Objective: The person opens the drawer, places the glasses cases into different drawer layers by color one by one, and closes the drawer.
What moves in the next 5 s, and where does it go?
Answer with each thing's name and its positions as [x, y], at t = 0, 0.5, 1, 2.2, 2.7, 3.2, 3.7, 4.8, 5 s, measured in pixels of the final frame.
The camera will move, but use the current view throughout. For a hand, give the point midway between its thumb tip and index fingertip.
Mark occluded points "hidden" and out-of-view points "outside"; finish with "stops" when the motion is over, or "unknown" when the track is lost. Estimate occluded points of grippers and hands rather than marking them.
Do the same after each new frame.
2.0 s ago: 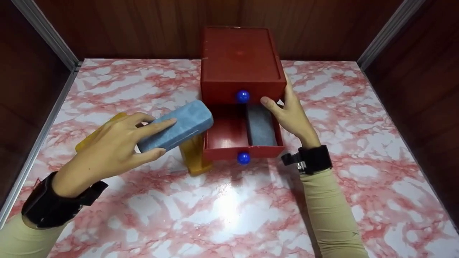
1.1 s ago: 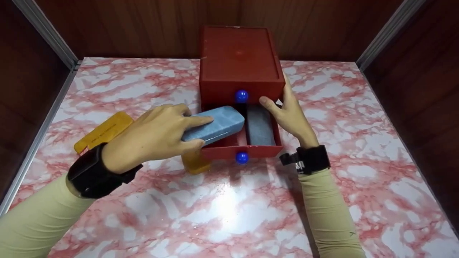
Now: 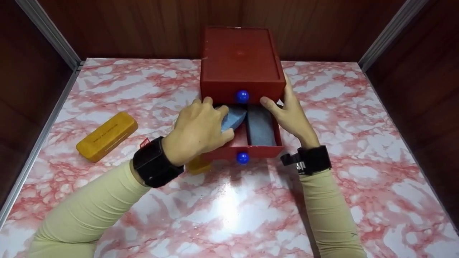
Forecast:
left hand: [230, 120] [236, 116] [242, 121] [239, 120] [248, 144] [242, 159] [243, 168] [251, 158] [251, 156]

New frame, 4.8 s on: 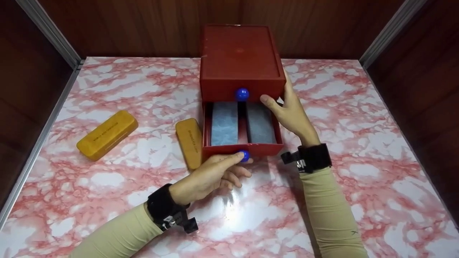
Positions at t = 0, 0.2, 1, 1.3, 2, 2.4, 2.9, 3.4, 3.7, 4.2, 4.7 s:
red drawer with blue knob: [243, 147] [243, 147] [242, 139] [242, 138] [242, 130] [240, 124] [240, 121] [239, 117] [238, 115] [238, 112] [237, 109]
left hand: [251, 156] [252, 154] [249, 146] [250, 146] [249, 137] [248, 131] [248, 127] [247, 123] [246, 120] [246, 116] [246, 113]

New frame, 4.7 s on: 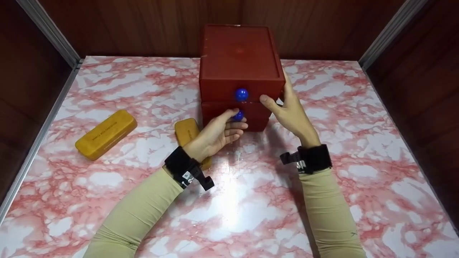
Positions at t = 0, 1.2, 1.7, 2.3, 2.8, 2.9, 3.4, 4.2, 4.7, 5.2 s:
red drawer with blue knob: [240, 125] [240, 125] [240, 125] [240, 125] [235, 126] [235, 125] [235, 128] [236, 132] [237, 135] [236, 139]
left hand: [245, 113] [244, 119] [244, 130] [243, 131] [243, 128] [243, 128] [243, 131] [244, 137] [244, 140] [244, 144]
right hand: [270, 80] [273, 83] [269, 88] [264, 95] stops

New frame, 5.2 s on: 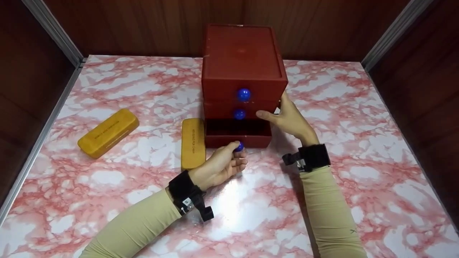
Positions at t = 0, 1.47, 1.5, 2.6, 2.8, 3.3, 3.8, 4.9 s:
red drawer with blue knob: [238, 138] [239, 146] [238, 147] [239, 154] [239, 155] stops
left hand: [246, 144] [246, 153] [246, 153] [247, 163] [246, 164] [247, 168] [247, 169] [207, 126]

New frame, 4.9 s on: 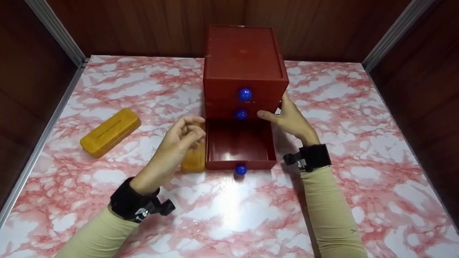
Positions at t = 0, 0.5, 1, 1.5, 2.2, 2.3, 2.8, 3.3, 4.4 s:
yellow glasses case: [194, 150] [194, 150] [195, 144] [189, 136] [183, 133] [183, 133] [183, 133] [180, 132] [216, 142]
left hand: [208, 126] [201, 124] [203, 131] [195, 130] [190, 132] [190, 133] [189, 135] [185, 133] [221, 143]

